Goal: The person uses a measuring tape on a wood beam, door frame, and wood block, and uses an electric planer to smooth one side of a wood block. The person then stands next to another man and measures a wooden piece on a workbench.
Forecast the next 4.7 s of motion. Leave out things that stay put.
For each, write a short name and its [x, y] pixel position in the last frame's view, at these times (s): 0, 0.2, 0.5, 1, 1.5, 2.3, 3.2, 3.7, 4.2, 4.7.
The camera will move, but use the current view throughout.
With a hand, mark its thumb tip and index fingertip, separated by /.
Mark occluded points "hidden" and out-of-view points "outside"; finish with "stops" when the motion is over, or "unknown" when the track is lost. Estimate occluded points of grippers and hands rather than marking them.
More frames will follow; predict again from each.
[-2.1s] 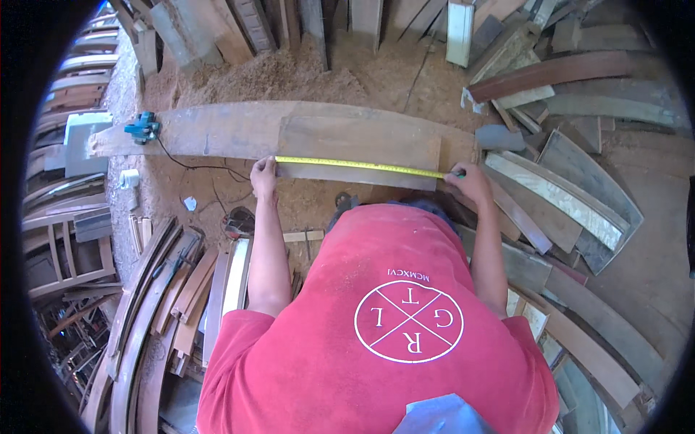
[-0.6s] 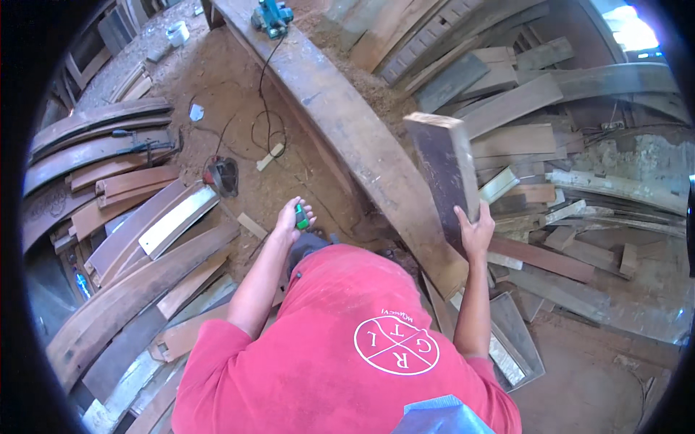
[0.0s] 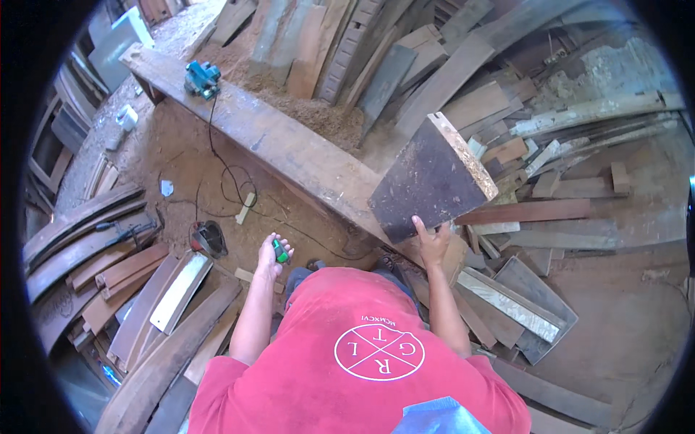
green tape measure with yellow blade: [280, 252] [284, 252] [294, 235] [413, 217] [430, 211] [243, 302] [197, 278] [142, 209] hidden hidden
short wide wood block: [430, 179] [430, 189] [423, 194] [419, 189] [420, 182] [343, 181] [167, 71] [154, 60] stops
blue electric planer: [202, 79] [202, 79] [202, 79] [202, 79] [202, 79] [202, 79] [202, 79] [202, 79] [199, 79] [189, 73]
left hand: [272, 233]/[279, 236] [278, 232]/[284, 235] [300, 222]/[300, 210] [417, 216]/[438, 162] [436, 207]/[454, 161] [236, 286]/[238, 289] [184, 267]/[191, 270] [136, 201]/[140, 206] [165, 89]/[160, 85] [164, 80]/[161, 72]
right hand: [417, 219]/[430, 212] [413, 226]/[424, 223] [408, 231]/[420, 225] [405, 230]/[418, 219] [409, 224]/[424, 211] [352, 189]/[368, 176] [156, 56]/[166, 50] [161, 81]/[164, 68] [205, 80]/[217, 73] [191, 77]/[199, 74]

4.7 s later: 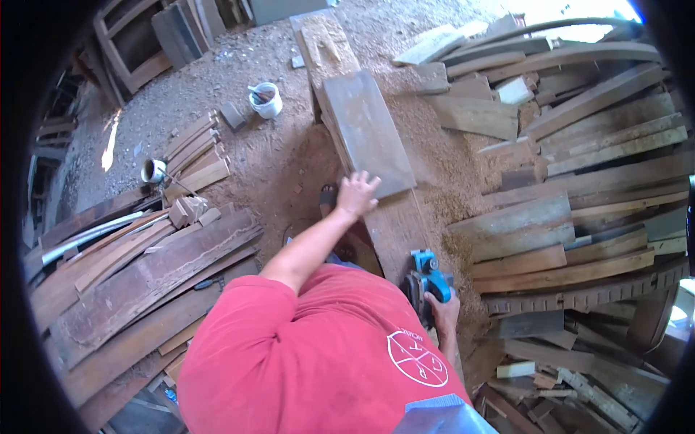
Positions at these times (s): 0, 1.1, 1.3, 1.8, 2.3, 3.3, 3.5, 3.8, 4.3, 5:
green tape measure with yellow blade: hidden [338, 170] [339, 170] [341, 167] [306, 169] [277, 159] [276, 175] [280, 192] [262, 207] [266, 200]
short wide wood block: [368, 133] [363, 106] stops
blue electric planer: [428, 284] [392, 129] [388, 105] [378, 60] [385, 176] [363, 78] [368, 149] [361, 161] [340, 80] [363, 109]
left hand: [376, 202]/[377, 181] [356, 177]/[339, 141] [356, 178]/[340, 141] [360, 171]/[342, 139] [316, 167]/[308, 145] [286, 157]/[283, 144] [285, 172]/[281, 162] [288, 190]/[285, 183] [270, 204]/[264, 198] [273, 196]/[272, 191]
right hand: [427, 295]/[437, 293] [400, 140]/[408, 127] [396, 111]/[403, 102] [385, 51]/[394, 49] [394, 193]/[403, 176] [371, 76]/[376, 72] [375, 173]/[384, 154] [367, 186]/[375, 166] [345, 79]/[350, 74] [374, 112]/[381, 105]

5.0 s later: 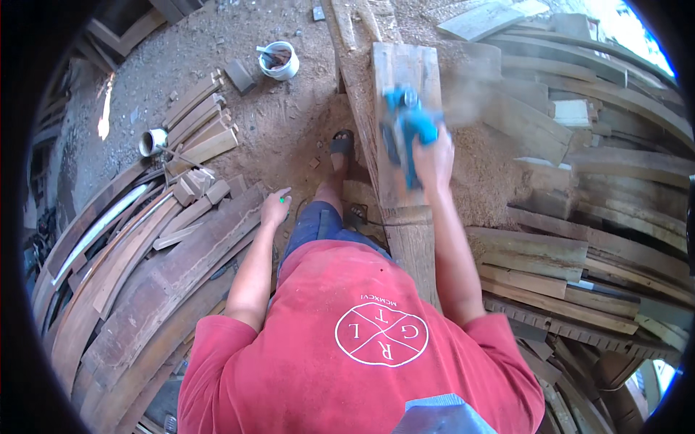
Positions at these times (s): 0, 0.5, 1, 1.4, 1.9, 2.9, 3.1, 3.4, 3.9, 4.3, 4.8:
green tape measure with yellow blade: [282, 200] [294, 197] [256, 216] [239, 234] [222, 152] [366, 128] [374, 145] [381, 175] [398, 220] stops
short wide wood block: [407, 125] [407, 125] [412, 127] [411, 123] [388, 104] [382, 119] stops
blue electric planer: [409, 132] [429, 281] stops
left hand: [289, 197]/[288, 188] [301, 200]/[301, 191] [264, 216]/[262, 207] [242, 219]/[241, 214] [231, 138]/[231, 134] [369, 112]/[368, 112] [372, 127]/[372, 130] [360, 105]/[357, 107] [347, 37]/[345, 39] stops
right hand: [422, 136]/[432, 126] [427, 287]/[431, 287] [418, 189]/[453, 177] [413, 177]/[457, 165] [390, 167]/[415, 173] [360, 122]/[372, 119] [366, 139]/[379, 137] [376, 173]/[387, 172] [391, 215]/[397, 217] [393, 215]/[399, 218] [394, 220]/[398, 222]

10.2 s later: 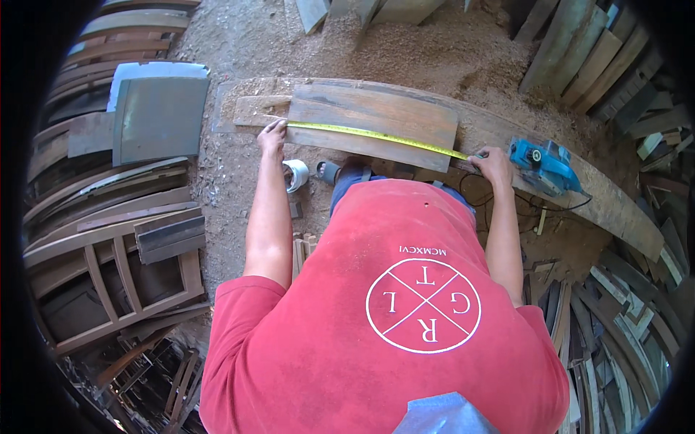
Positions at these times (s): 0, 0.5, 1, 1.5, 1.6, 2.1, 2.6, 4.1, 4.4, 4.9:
green tape measure with yellow blade: [480, 157] [461, 154] [458, 152] [458, 150] [458, 150] [459, 153] [473, 155] [491, 184] [492, 199] [467, 209]
left hand: [284, 119]/[281, 117] [288, 118]/[278, 116] [287, 117]/[277, 116] [287, 118]/[277, 115] [288, 118]/[277, 115] [290, 117]/[280, 113] [296, 117]/[292, 114] [301, 116]/[298, 116] [304, 115]/[303, 113] [292, 100]/[289, 101]
right hand: [471, 159]/[478, 157] [458, 154]/[457, 151] [456, 153]/[456, 152] [456, 154]/[457, 152] [457, 152]/[455, 151] [457, 155]/[455, 153] [469, 156]/[471, 154] [493, 185]/[501, 188] [492, 196]/[498, 202] [466, 188]/[469, 197]

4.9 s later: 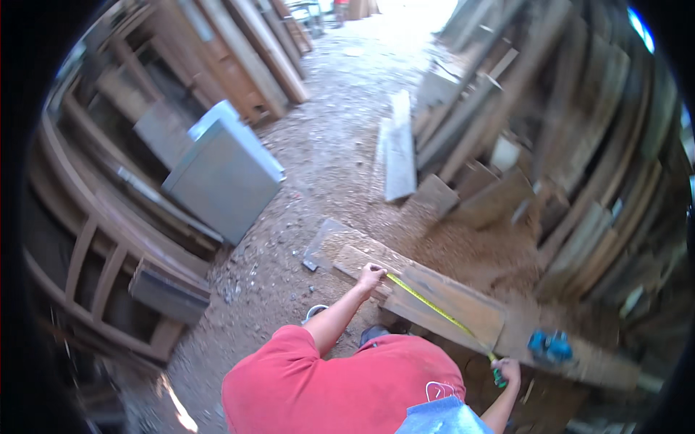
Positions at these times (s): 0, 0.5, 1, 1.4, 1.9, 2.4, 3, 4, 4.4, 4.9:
green tape measure with yellow blade: [500, 376] [454, 342] [419, 348] [381, 350] [300, 320] [223, 302] [141, 261] [103, 233] [112, 201] [110, 200]
left hand: [386, 269]/[381, 269] [300, 311]/[298, 311] [276, 374]/[278, 375] [259, 371]/[264, 373] [216, 372]/[219, 373] [151, 344]/[154, 340] [168, 373]/[172, 369] [169, 355]/[171, 356] [170, 349]/[173, 349] [135, 338]/[136, 339]
right hand: [493, 363]/[494, 369] [445, 342]/[450, 344] [413, 355]/[419, 353] [372, 355]/[380, 351] [293, 323]/[298, 320] [245, 300]/[250, 300] [134, 266]/[138, 265] [99, 238]/[102, 235] [106, 203]/[110, 200] [106, 202]/[110, 199]

